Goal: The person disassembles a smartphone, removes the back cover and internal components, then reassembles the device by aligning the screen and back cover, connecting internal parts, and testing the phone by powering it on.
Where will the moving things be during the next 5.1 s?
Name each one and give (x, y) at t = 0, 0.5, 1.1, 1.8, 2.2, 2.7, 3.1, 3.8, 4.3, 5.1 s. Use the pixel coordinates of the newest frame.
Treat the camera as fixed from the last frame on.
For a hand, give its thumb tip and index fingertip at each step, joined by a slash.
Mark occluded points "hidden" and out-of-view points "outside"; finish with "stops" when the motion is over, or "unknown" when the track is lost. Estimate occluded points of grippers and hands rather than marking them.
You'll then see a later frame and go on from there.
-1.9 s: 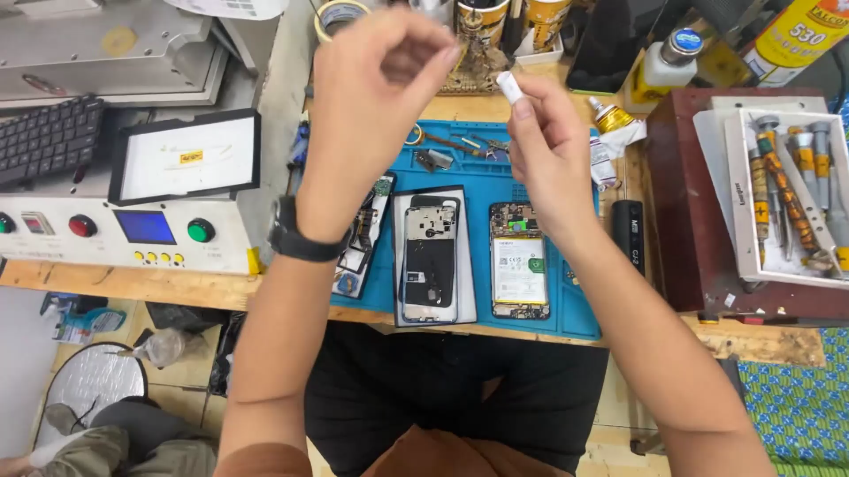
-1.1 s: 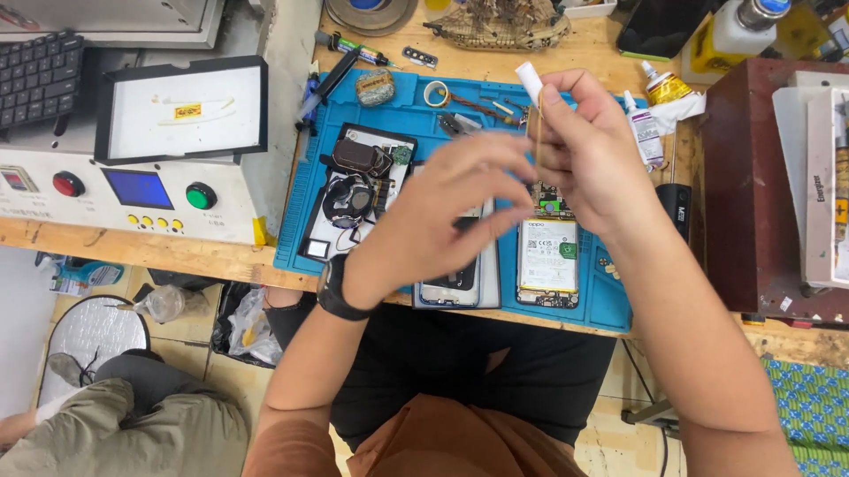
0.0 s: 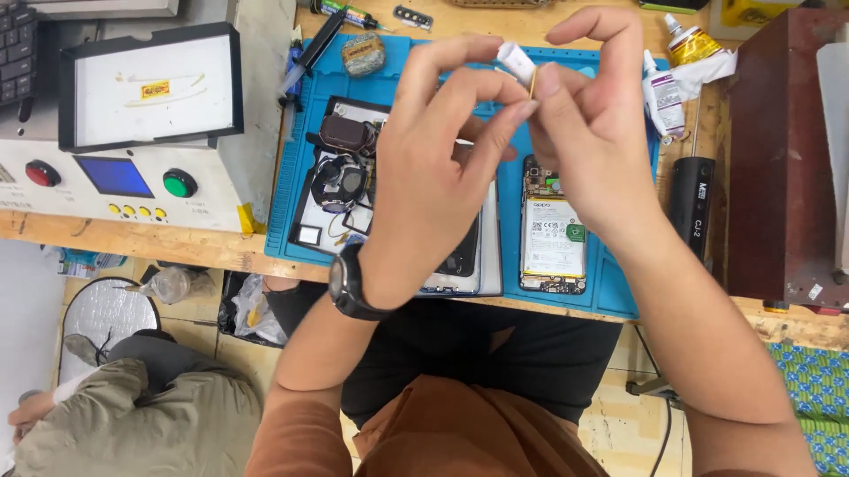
white paper roll with rubber band: (525, 73) (465, 88) (457, 112) (450, 131) stops
blue-edged phone mid-frame: (454, 258) (454, 258) (454, 258) (454, 258) (454, 258) (454, 258) (454, 258) (438, 199) (433, 190) (386, 176)
small black speaker module: (452, 248) (452, 248) (452, 248) (452, 248) (452, 248) (442, 239) (435, 231) (461, 171) (506, 128) (456, 214)
black box tray with white lining holding a phone back cover: (464, 245) (464, 245) (464, 245) (454, 209) (448, 205) (443, 195) stops
left hand: (520, 102)/(518, 112) (467, 93)/(461, 86) (462, 151)/(470, 117) (460, 301)/(450, 297) (436, 286)/(432, 285) (415, 269)/(415, 269) (416, 272)/(412, 268) (467, 259)/(453, 242) (440, 248)/(439, 234) (353, 213)/(356, 204)
right hand: (541, 68)/(557, 49) (610, 28)/(554, 6) (651, 9)/(590, 43) (551, 66)/(545, 81) (451, 238)/(431, 198) (455, 245)/(436, 219) (443, 221)/(443, 220) (472, 158)/(466, 153) (531, 86)/(511, 79) (453, 200)/(441, 183)

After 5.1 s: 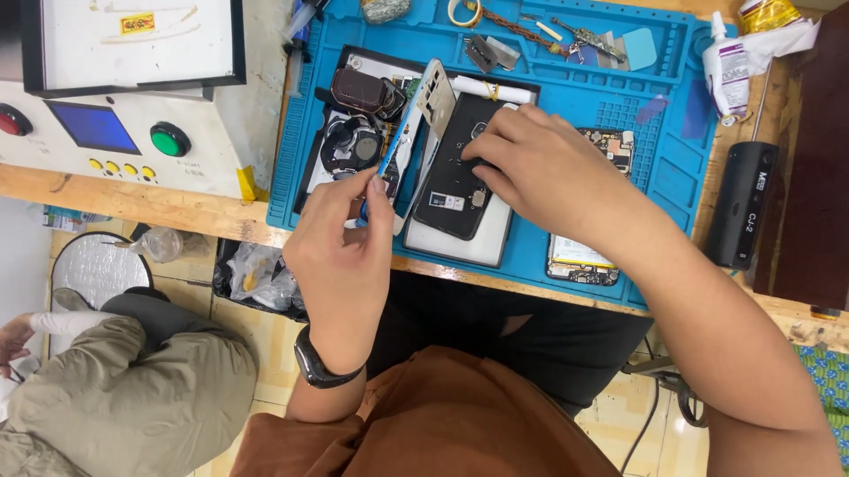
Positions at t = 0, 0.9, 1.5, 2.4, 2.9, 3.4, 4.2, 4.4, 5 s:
blue-edged phone mid-frame: (414, 146) (421, 138) (466, 95) (512, 56) (569, 46) (591, 23) (604, 36) (599, 41) (519, 117)
left hand: (373, 187)/(376, 176) (354, 170)/(348, 145) (380, 182)/(382, 165) (505, 187)/(529, 178) (532, 174)/(538, 149) (482, 201)/(453, 177) outside/(536, 450) outside outside
right hand: (479, 175)/(467, 155) (470, 182)/(456, 163) (497, 139)/(498, 146) (543, 130)/(494, 22) (577, 92)/(524, 0) (735, 0)/outside outside/(539, 12) outside/(532, 14) (604, 39)/(459, 153)

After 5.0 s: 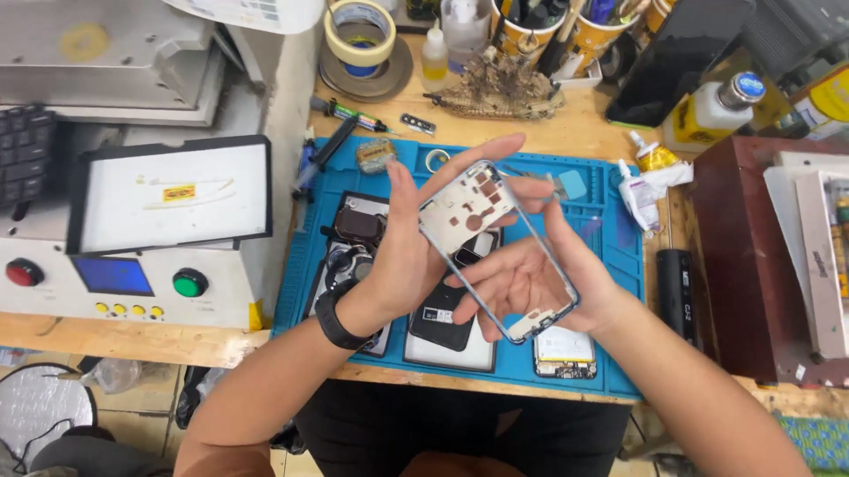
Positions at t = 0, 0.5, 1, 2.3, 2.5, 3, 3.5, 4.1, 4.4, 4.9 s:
blue-edged phone mid-frame: (497, 252) (430, 199) (426, 201) (417, 203) (418, 200) (431, 201) (462, 237) (504, 269) (511, 273) (508, 275)
phone body with screen and battery: (565, 338) (565, 338) (565, 338) (561, 302) (560, 301) (583, 301) (627, 309) (669, 306) (679, 312) (637, 317)
left hand: (393, 171)/(517, 144) (305, 147)/(425, 114) (306, 141)/(426, 114) (304, 136)/(433, 124) (306, 135)/(435, 119) (340, 142)/(445, 121) (385, 147)/(487, 161) (486, 211)/(525, 203) (503, 218)/(541, 217) (497, 222)/(532, 213)
right hand: (552, 204)/(454, 283) (571, 240)/(578, 217) (527, 328)/(591, 297) (531, 322)/(617, 286) (528, 322)/(598, 285) (584, 328)/(587, 302) (627, 339)/(623, 306) (713, 335)/(649, 285) (727, 350)/(654, 281) (619, 375)/(638, 301)

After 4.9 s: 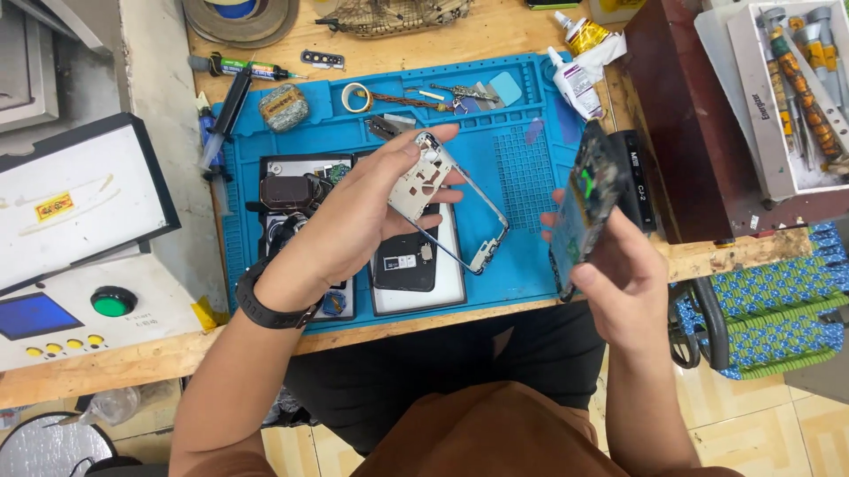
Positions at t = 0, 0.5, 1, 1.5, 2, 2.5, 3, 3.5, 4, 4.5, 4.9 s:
blue-edged phone mid-frame: (446, 201) (463, 210) (466, 212) (472, 216) (475, 212) (499, 212) (509, 214) (531, 244) (537, 341) (581, 309) (582, 282)
phone body with screen and battery: (585, 209) (506, 226) (482, 219) (477, 217) (477, 212) (502, 213) (512, 216) (532, 245) (538, 338) (581, 306) (583, 278)
left hand: (416, 146)/(456, 127) (424, 143)/(471, 138) (426, 147)/(477, 144) (432, 156)/(479, 147) (429, 145)/(483, 145) (495, 234)/(503, 134) (483, 217)/(514, 142) (507, 230)/(548, 172) (536, 348)/(535, 329) (561, 318)/(566, 307) (545, 291)/(552, 276)
right hand: (577, 271)/(585, 192) (498, 263)/(515, 221) (476, 259)/(486, 216) (471, 256)/(480, 212) (469, 256)/(477, 211) (492, 242)/(511, 217) (499, 242)/(515, 221) (575, 237)/(566, 226) (583, 346)/(578, 329) (609, 316)/(612, 300) (629, 288)/(620, 277)

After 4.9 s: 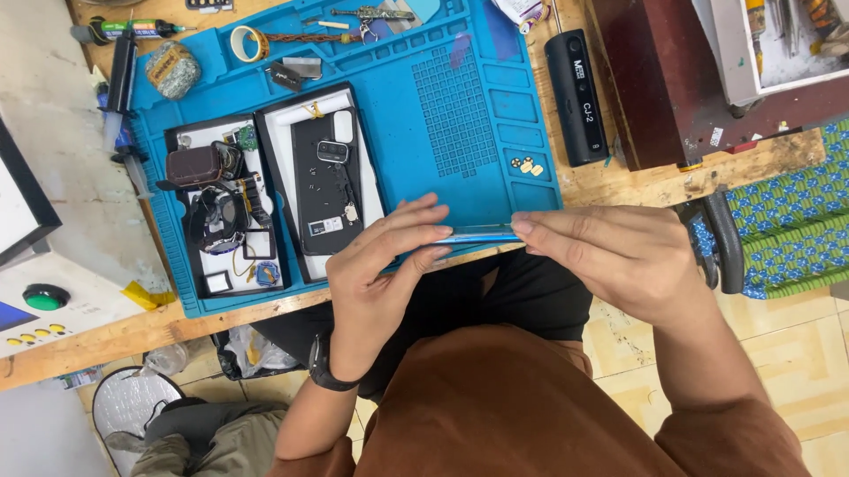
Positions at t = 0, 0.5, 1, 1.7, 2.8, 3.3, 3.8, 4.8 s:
blue-edged phone mid-frame: (480, 237) (498, 235) (522, 232) (528, 233) (492, 238) (480, 260) (489, 268) (428, 255)
phone body with screen and battery: (480, 233) (498, 231) (523, 228) (528, 229) (492, 235) (480, 258) (489, 267) (428, 250)
left hand: (441, 250)/(445, 234) (485, 247)/(494, 231) (484, 238)/(501, 228) (498, 238)/(512, 232) (474, 251)/(468, 231) (495, 289)/(482, 244) (499, 305)/(471, 242) (364, 261)/(359, 264)
right hand: (536, 239)/(521, 228) (542, 234)/(519, 225) (564, 239)/(557, 215) (556, 239)/(552, 215) (531, 241)/(520, 203) (508, 259)/(489, 226) (515, 279)/(515, 247) (478, 249)/(468, 225)

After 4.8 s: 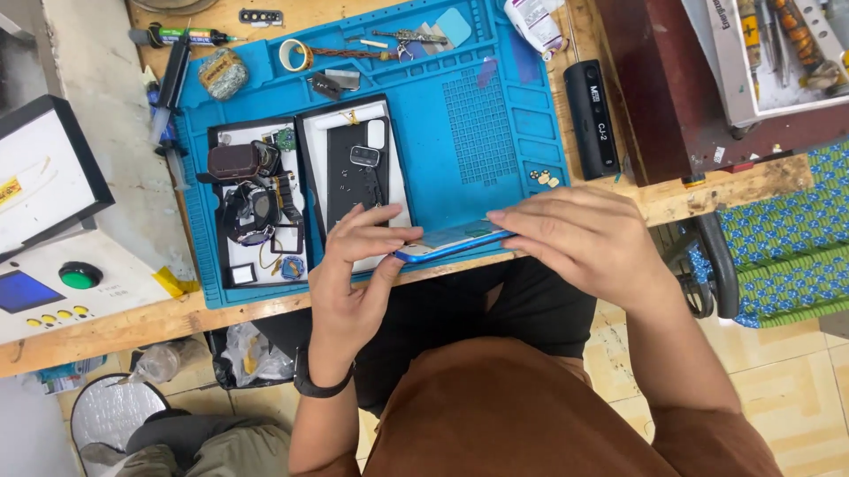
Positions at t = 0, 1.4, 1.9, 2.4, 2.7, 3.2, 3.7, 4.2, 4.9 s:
blue-edged phone mid-frame: (458, 246) (541, 222) (573, 224) (552, 222) (542, 227) (403, 180) outside (354, 38) (342, 45)
phone body with screen and battery: (458, 241) (542, 218) (573, 220) (553, 218) (542, 220) (403, 180) outside (355, 42) (344, 51)
left hand: (396, 250)/(395, 251) (503, 225)/(512, 223) (527, 221)/(543, 226) (507, 225)/(510, 210) (490, 229)/(499, 227) (399, 249)/(411, 238) (426, 185)/(383, 98) (311, 89)/(293, 26) (306, 82)/(295, 21)
right hand: (504, 244)/(497, 219) (578, 231)/(574, 212) (578, 242)/(592, 197) (596, 233)/(596, 212) (594, 236)/(592, 214) (487, 222)/(430, 175) outside (391, 40)/(362, 19) (394, 46)/(358, 23)

